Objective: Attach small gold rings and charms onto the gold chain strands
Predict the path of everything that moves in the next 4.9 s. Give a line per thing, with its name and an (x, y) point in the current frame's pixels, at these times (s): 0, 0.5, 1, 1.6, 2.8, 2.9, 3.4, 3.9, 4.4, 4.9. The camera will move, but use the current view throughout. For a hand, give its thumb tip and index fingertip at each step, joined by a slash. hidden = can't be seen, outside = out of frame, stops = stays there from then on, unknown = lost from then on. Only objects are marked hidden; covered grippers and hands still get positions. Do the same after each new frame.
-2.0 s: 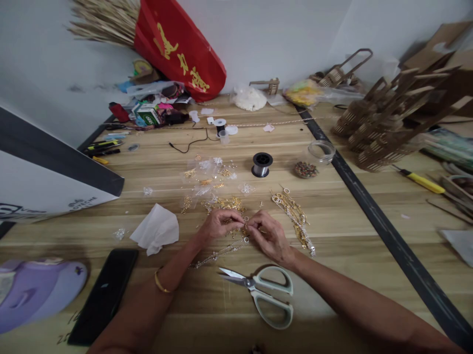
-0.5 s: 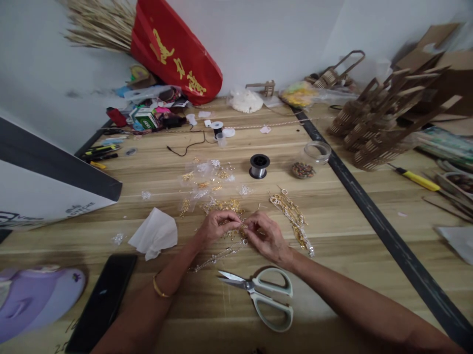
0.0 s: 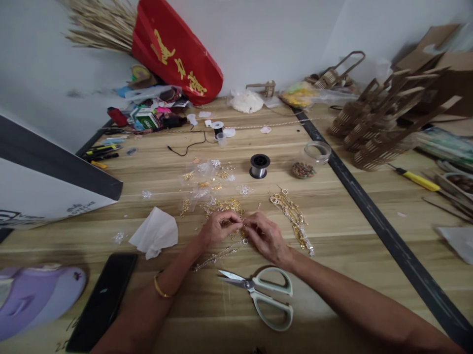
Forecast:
gold chain strand: (244, 228) (243, 227) (247, 220) (250, 216) (250, 216) (250, 217) (247, 223) (246, 224) (245, 228) (244, 228)
small gold ring: hidden hidden hidden hidden (236, 207) (237, 207) (243, 220) (243, 222) stops
left hand: (242, 225)/(240, 228) (242, 224)/(242, 227) (240, 215)/(241, 218) (241, 214)/(242, 215) (236, 208)/(235, 208) (238, 210)/(236, 209) (243, 222)/(241, 218) (241, 225)/(240, 222) stops
right hand: (247, 229)/(244, 227) (248, 229)/(243, 225) (252, 218)/(250, 220) (254, 215)/(253, 217) (255, 216)/(253, 219) (255, 217)/(253, 220) (252, 223)/(250, 225) (251, 225)/(247, 225) (250, 229)/(247, 230) (250, 230)/(247, 231)

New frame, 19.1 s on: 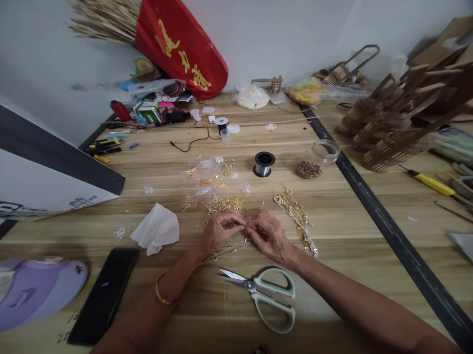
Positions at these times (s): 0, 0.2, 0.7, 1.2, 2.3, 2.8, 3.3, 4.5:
gold chain strand: (246, 229) (246, 229) (246, 228) (246, 230) (247, 228) (246, 224) (247, 225) (254, 218)
left hand: (248, 228)/(247, 228) (247, 227)/(247, 227) (246, 225)/(246, 227) (247, 226)/(246, 227) (246, 226)/(246, 225) (246, 224)/(244, 219) (245, 224)/(245, 218) (243, 213)/(244, 214)
right hand: (249, 229)/(248, 232) (249, 228)/(248, 231) (248, 228)/(247, 230) (248, 229)/(249, 228) (248, 227)/(248, 228) (262, 216)/(261, 225) (249, 226)/(247, 225) (257, 217)/(255, 218)

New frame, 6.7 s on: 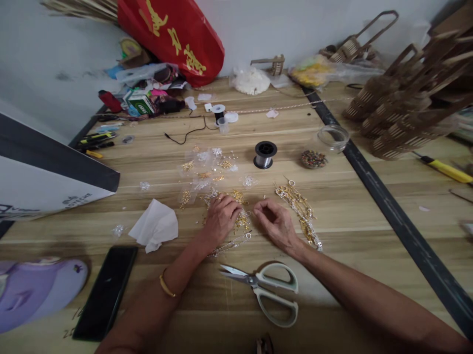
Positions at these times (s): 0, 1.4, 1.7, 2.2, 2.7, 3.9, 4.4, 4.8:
gold chain strand: (254, 212) (249, 223) stops
left hand: (242, 209)/(243, 211) (246, 220)/(244, 216) (245, 222)/(242, 218) stops
right hand: (256, 212)/(255, 214) (256, 223)/(254, 226) (256, 225)/(254, 226) (255, 226)/(254, 229) (254, 227)/(253, 229) (252, 226)/(249, 226) stops

